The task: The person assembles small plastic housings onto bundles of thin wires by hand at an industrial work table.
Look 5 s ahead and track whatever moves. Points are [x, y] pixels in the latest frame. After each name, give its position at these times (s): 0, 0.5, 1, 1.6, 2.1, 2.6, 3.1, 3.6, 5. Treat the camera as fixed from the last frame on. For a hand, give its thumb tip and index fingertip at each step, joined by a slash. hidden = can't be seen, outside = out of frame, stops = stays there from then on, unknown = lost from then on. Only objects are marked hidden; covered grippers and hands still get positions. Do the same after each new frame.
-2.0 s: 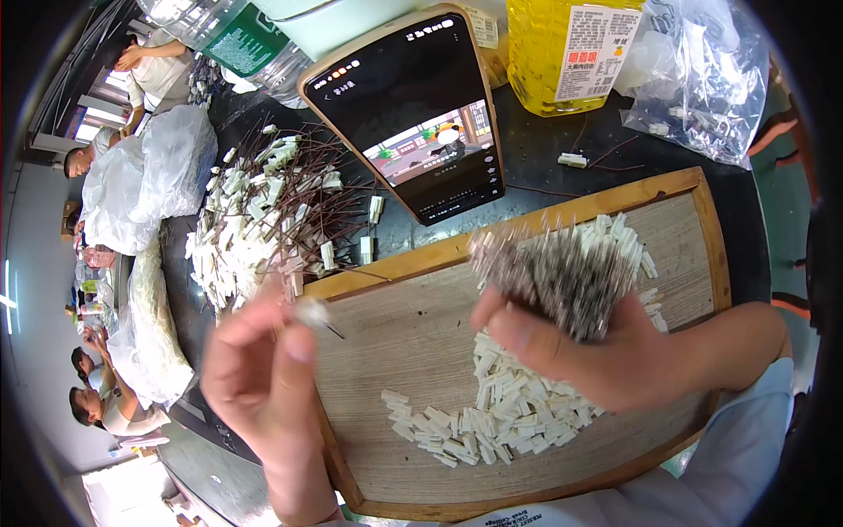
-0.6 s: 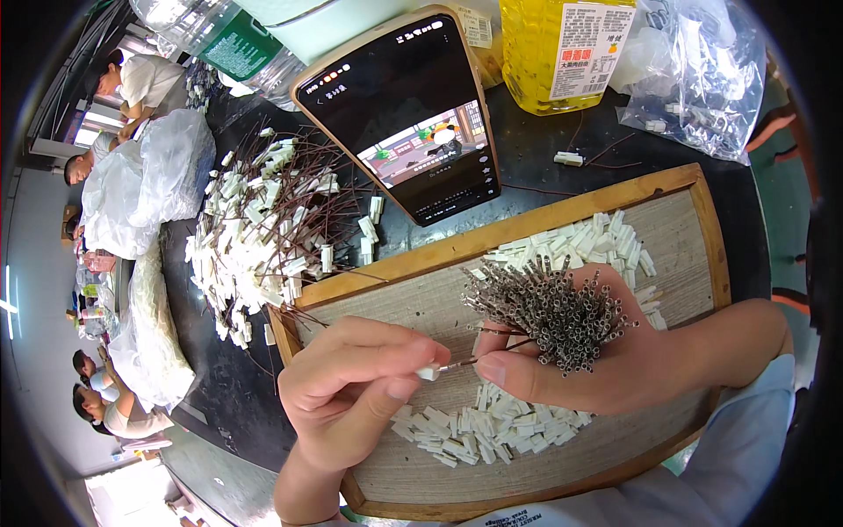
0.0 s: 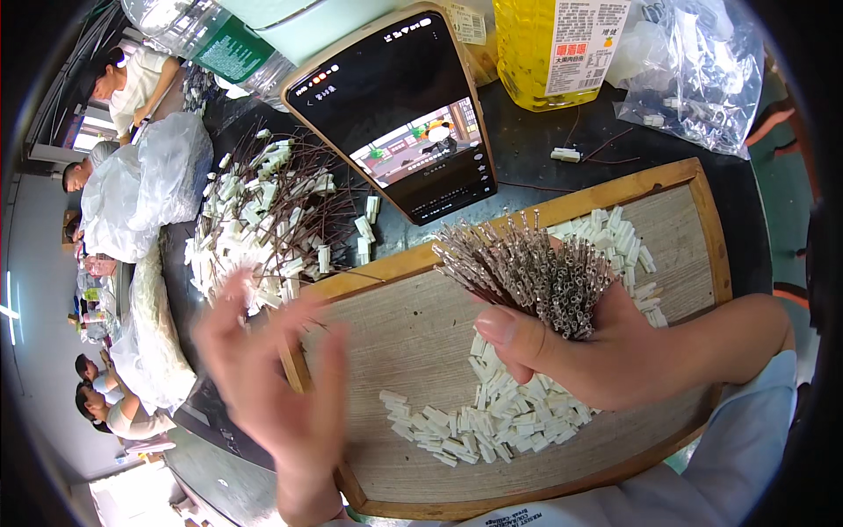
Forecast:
bundle of brown wires with metal terminals: [533, 277] [536, 296] [533, 303] [542, 320] [535, 320] [529, 302] [549, 307] [521, 335] [538, 309]
small white plastic housing: hidden hidden hidden [433, 307] [433, 307] [419, 337] [404, 366] [425, 368] hidden
small white plastic housing: hidden hidden hidden [414, 324] [414, 324] [414, 324] [414, 324] [414, 324] [375, 349]
left hand: [331, 333]/[324, 300] [440, 364]/[454, 329] [450, 352]/[455, 315] [439, 403]/[423, 364] [361, 365]/[337, 332] [437, 352]/[440, 323] [415, 373]/[406, 342] [392, 372]/[390, 352] [373, 363]/[353, 332]
right hand: [487, 316]/[474, 329] [494, 357]/[501, 356] [490, 359]/[495, 354] [489, 374]/[491, 365] [479, 371]/[485, 345] [486, 359]/[492, 354] [487, 362]/[488, 367] [479, 381]/[461, 362] [484, 365]/[475, 351]

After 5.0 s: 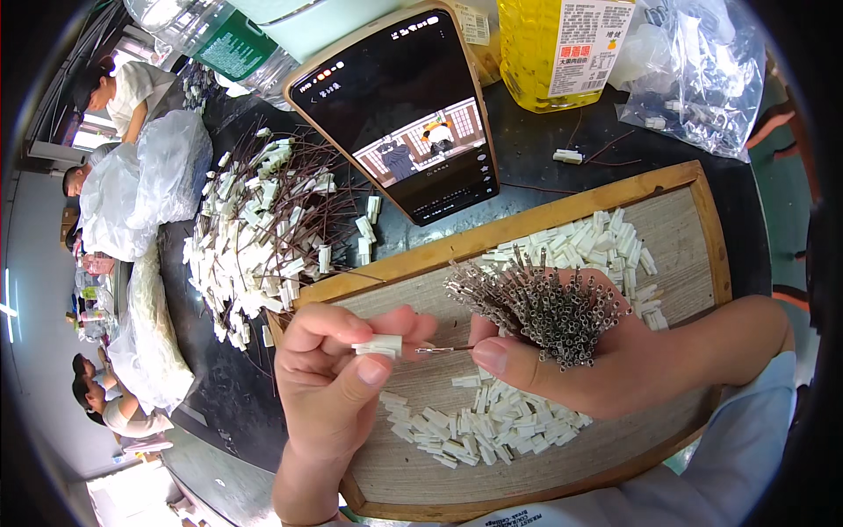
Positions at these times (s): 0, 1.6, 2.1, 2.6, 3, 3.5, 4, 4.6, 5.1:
bundle of brown wires with metal terminals: [543, 308] [536, 280] [541, 304] [535, 277] [533, 270] [540, 295] [541, 314] [529, 282] [545, 297]
small white plastic housing: hidden [406, 315] [404, 347] [264, 299] hidden hidden hidden hidden hidden
small white plastic housing: hidden hidden hidden hidden hidden [396, 345] [419, 351] hidden hidden
left hand: [378, 361]/[358, 330] [424, 337]/[429, 308] [405, 364]/[388, 337] [294, 311]/[266, 293] [470, 359]/[476, 323] [406, 360]/[384, 329] [417, 373]/[401, 343] [326, 321]/[277, 279] [424, 365]/[416, 335]
right hand: [489, 363]/[480, 349] [490, 338]/[489, 338] [490, 370]/[476, 347] [488, 330]/[480, 328] [493, 327]/[478, 309] [490, 356]/[482, 340] [494, 379]/[479, 363] [489, 317]/[475, 338] [493, 366]/[490, 350]

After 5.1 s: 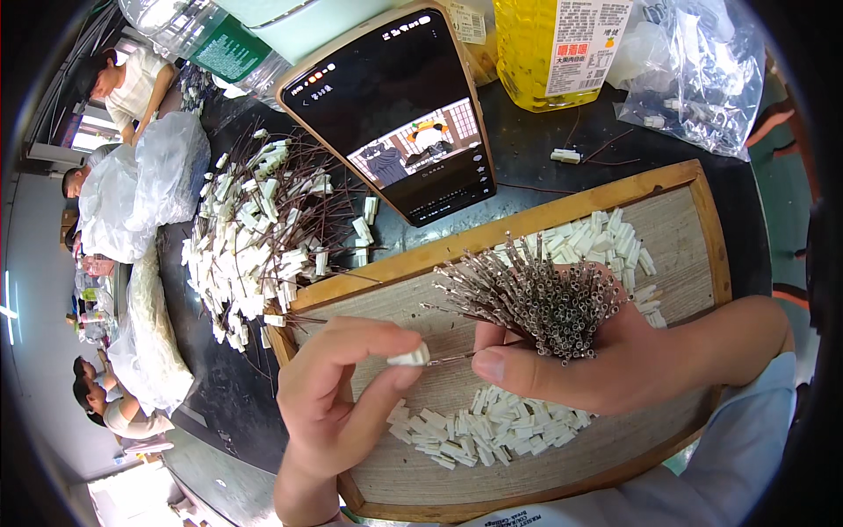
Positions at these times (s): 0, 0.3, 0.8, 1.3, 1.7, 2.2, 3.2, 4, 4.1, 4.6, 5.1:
bundle of brown wires with metal terminals: [540, 302] [532, 317] [513, 344] [527, 279] [527, 285] [539, 308] [523, 292] [539, 316] [536, 320] [536, 321] [510, 358]
small white plastic housing: [411, 356] [414, 379] [444, 397] hidden hidden hidden hidden hidden hidden hidden hidden
small white plastic housing: hidden hidden hidden hidden [441, 331] [441, 331] [441, 331] [388, 355] [391, 351] [412, 369] [426, 382]
left hand: [419, 370]/[410, 341] [416, 390]/[409, 356] [433, 405]/[434, 376] [464, 397]/[481, 367] [439, 383]/[440, 360] [422, 385]/[401, 350] [426, 358]/[440, 326] [370, 363]/[376, 335] [372, 363]/[377, 331] [400, 385]/[394, 350] [425, 403]/[397, 326]
right hand: [488, 372]/[485, 356] [489, 385]/[488, 375] [479, 392]/[474, 378] [492, 318]/[491, 339] [487, 351]/[486, 341] [485, 368]/[485, 359] [483, 349]/[475, 328] [489, 384]/[470, 358] [489, 385]/[470, 359] [485, 385]/[469, 358] [481, 400]/[468, 373]

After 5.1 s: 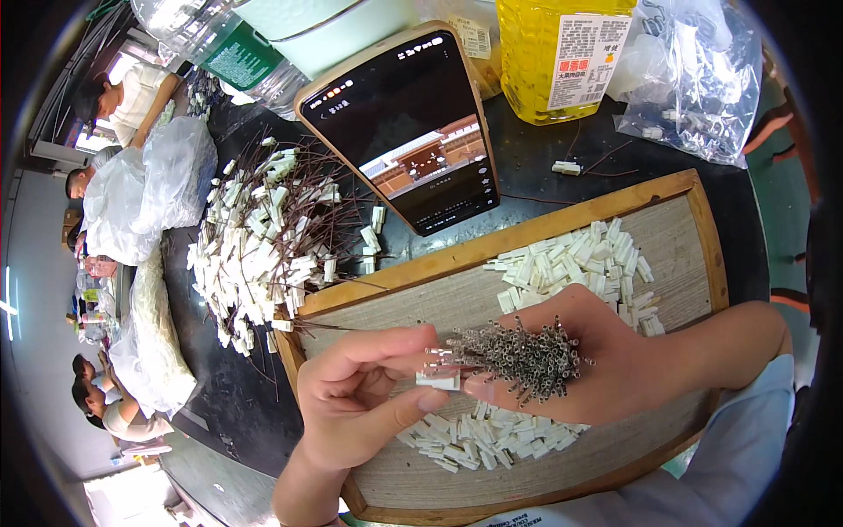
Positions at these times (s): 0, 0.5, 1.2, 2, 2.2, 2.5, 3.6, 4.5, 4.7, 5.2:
bundle of brown wires with metal terminals: [516, 358] [528, 301] [558, 301] [538, 335] [544, 326] [536, 318] [548, 311] [534, 307] [537, 302] [553, 313]
small white plastic housing: hidden hidden [403, 356] [443, 376] [449, 377] [337, 359] hidden hidden hidden hidden
small white plastic housing: hidden hidden [466, 353] [466, 353] [466, 353] [466, 353] [466, 353] [466, 353] [466, 353] [416, 378]
left hand: [435, 402]/[411, 327] [473, 409]/[497, 376] [396, 368]/[373, 348] [431, 384]/[418, 375] [448, 399]/[429, 372] [354, 355]/[331, 320] [418, 373]/[434, 343] [275, 314]/[264, 286] [446, 369]/[443, 333] [431, 400]/[406, 357]
right hand: [489, 398]/[477, 373] [489, 351]/[475, 319] [498, 355]/[497, 348] [488, 373]/[486, 368] [485, 377]/[485, 371] [486, 358]/[476, 358] [494, 369]/[482, 356] [484, 346]/[484, 360] [491, 344]/[475, 341] [495, 368]/[484, 353]

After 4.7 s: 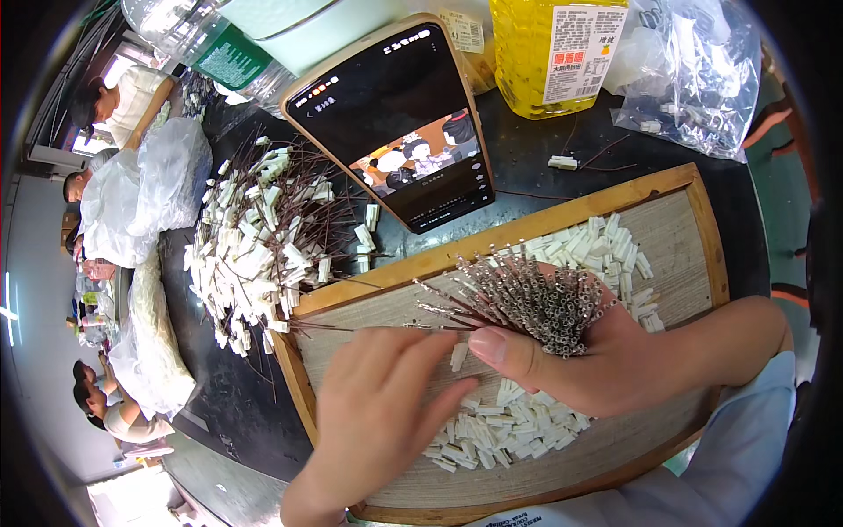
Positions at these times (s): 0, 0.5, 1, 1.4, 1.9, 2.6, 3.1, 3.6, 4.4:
bundle of brown wires with metal terminals: [529, 300] [546, 311] [535, 325] [537, 309] [523, 326] [513, 334] [551, 301] [551, 275] [558, 316]
small white plastic housing: [458, 356] [406, 378] [399, 371] [412, 368] [433, 377] [456, 382] [372, 362] hidden hidden
small white plastic housing: [471, 293] [471, 293] [471, 293] [471, 293] [471, 293] [471, 293] [471, 293] [444, 315] [377, 368]
left hand: [440, 368]/[435, 332] [423, 400]/[397, 357] [421, 399]/[395, 357] [428, 394]/[409, 355] [435, 391]/[429, 366] [446, 399]/[440, 385] [383, 373]/[353, 355] [442, 362]/[448, 305] [389, 386]/[350, 355]
right hand: [482, 344]/[467, 340] [487, 368]/[476, 352] [483, 380]/[466, 358] [480, 368]/[463, 342] [487, 372]/[471, 343] [484, 383]/[487, 321] [483, 345]/[481, 333] [502, 308]/[480, 297] [484, 381]/[472, 357]

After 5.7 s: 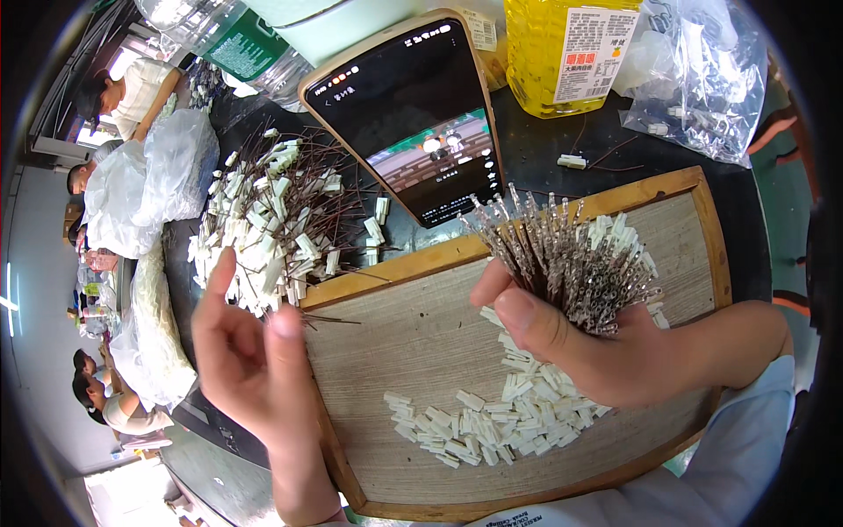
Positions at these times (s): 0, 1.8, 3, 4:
bundle of brown wires with metal terminals: [566, 270] [546, 287] [567, 320] [540, 371]
small white plastic housing: [470, 399] hidden [417, 371] [430, 391]
left hand: [305, 315]/[272, 287] [455, 415]/[473, 391] [409, 379]/[402, 345] [425, 385]/[424, 360]
right hand: [502, 321]/[488, 322] [503, 324]/[498, 331] [499, 367]/[497, 352] [490, 394]/[489, 364]

